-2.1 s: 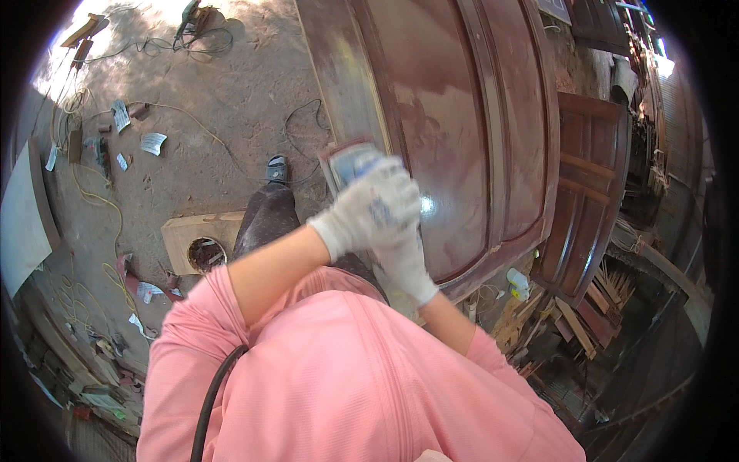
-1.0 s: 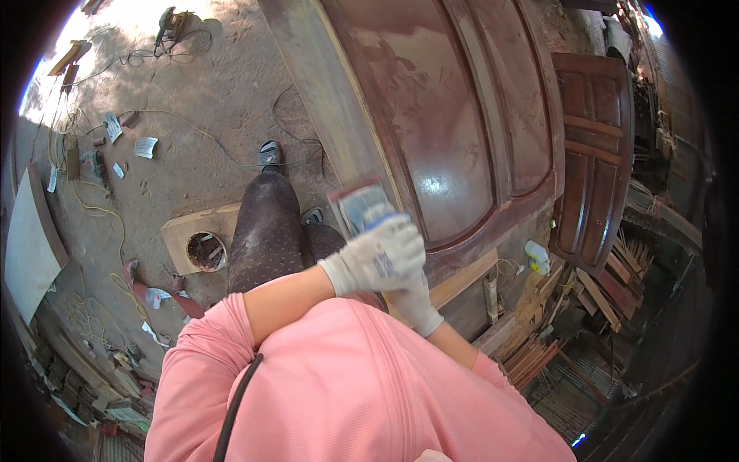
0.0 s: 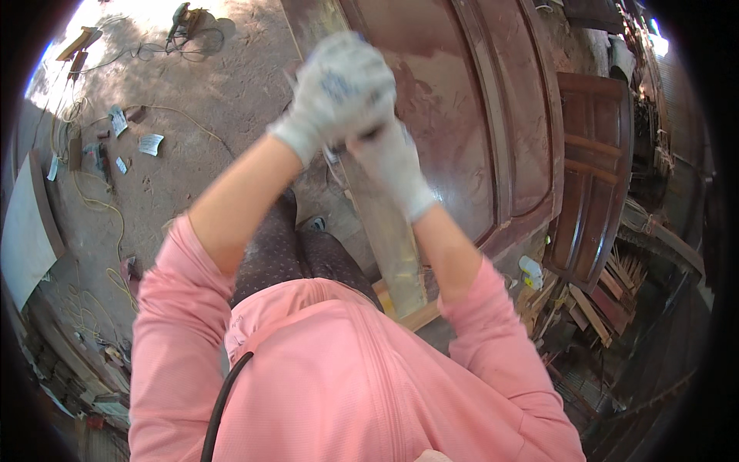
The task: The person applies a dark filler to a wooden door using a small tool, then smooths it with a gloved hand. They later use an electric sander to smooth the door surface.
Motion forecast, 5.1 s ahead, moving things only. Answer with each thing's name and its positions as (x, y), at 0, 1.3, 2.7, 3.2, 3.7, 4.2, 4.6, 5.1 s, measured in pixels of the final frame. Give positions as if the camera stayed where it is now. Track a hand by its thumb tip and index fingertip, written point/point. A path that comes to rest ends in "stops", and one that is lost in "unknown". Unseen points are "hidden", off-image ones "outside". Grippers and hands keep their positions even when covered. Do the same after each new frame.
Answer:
blue electric sander: (344, 129) (340, 120) (377, 97) (408, 231) (402, 196) (364, 65) (368, 176) (318, 51)
left hand: (384, 94)/(382, 82) (375, 65)/(370, 58) (428, 69)/(413, 63) (457, 230)/(449, 219) (440, 184)/(442, 180) (416, 46)/(405, 39) (421, 217)/(411, 207) (366, 4)/(350, 8)
right hand: (347, 133)/(365, 105) (344, 116)/(362, 84) (383, 104)/(391, 93) (423, 249)/(426, 228) (416, 207)/(415, 192) (376, 79)/(375, 76) (373, 228)/(389, 205) (313, 61)/(341, 44)

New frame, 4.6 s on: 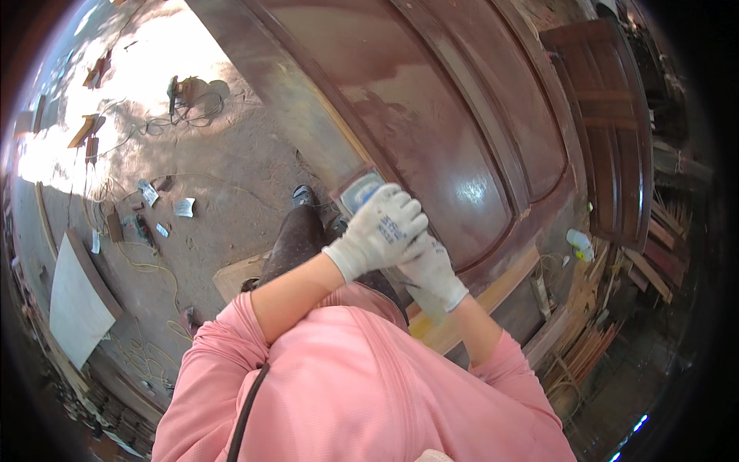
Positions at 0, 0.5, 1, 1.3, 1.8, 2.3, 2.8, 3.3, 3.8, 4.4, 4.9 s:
blue electric sander: (369, 206) (288, 111) (207, 19) (261, 79) (282, 107) (202, 15) (302, 131) (256, 71) (262, 69) (287, 63) outside
left hand: (422, 234)/(410, 227) (308, 56)/(298, 63) outside (274, 23)/(264, 31) (326, 92)/(314, 93) outside (348, 134)/(337, 129) (271, 29)/(265, 28) (278, 21)/(272, 22) (324, 46)/(317, 44) outside
right hand: (388, 250)/(400, 225) (288, 120)/(310, 92) (209, 19)/(227, 4) (263, 91)/(278, 66) (318, 165)/(324, 133) (205, 17)/(224, 0) (336, 189)/(342, 152) (263, 80)/(273, 55) (267, 79)/(280, 52) (317, 109)/(323, 85) outside

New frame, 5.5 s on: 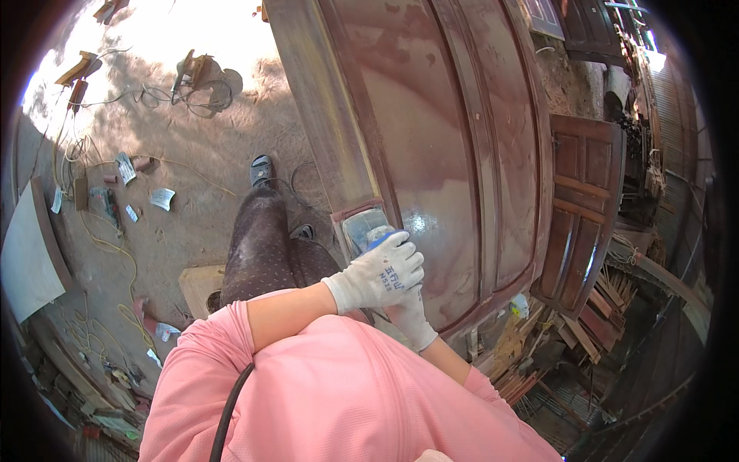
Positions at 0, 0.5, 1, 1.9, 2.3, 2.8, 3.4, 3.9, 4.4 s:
blue electric sander: (369, 234) (340, 71) (351, 112) (311, 50) (305, 54) (329, 139) (347, 186) (359, 189) (319, 96)
left hand: (410, 282)/(409, 271) (385, 33)/(374, 30) (406, 75)/(395, 72) outside outside (368, 93)/(358, 88) (388, 144)/(382, 133) (408, 165)/(400, 156) (363, 46)/(353, 45)
right hand: (377, 288)/(383, 265) (346, 72)/(358, 51) (358, 118)/(376, 93) (319, 42)/(341, 26) (309, 50)/(332, 34) (333, 142)/(354, 115) (351, 183)/(368, 153) (366, 198)/(382, 167) (326, 99)/(345, 75)

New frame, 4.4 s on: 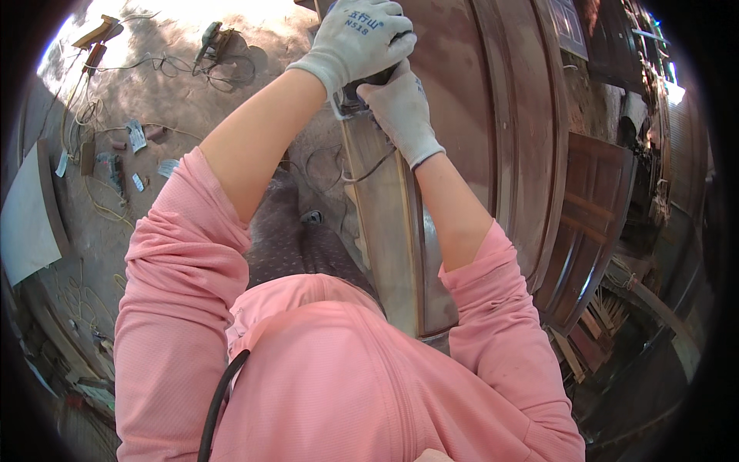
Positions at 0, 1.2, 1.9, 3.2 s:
blue electric sander: (358, 83) (396, 147) (383, 66) (379, 209)
left hand: (410, 40)/(399, 38) (459, 161)/(450, 155) (442, 57)/(435, 54) (416, 268)/(413, 252)
right hand: (364, 86)/(384, 66) (400, 181)/(415, 167) (388, 91)/(405, 85) (376, 263)/(388, 246)

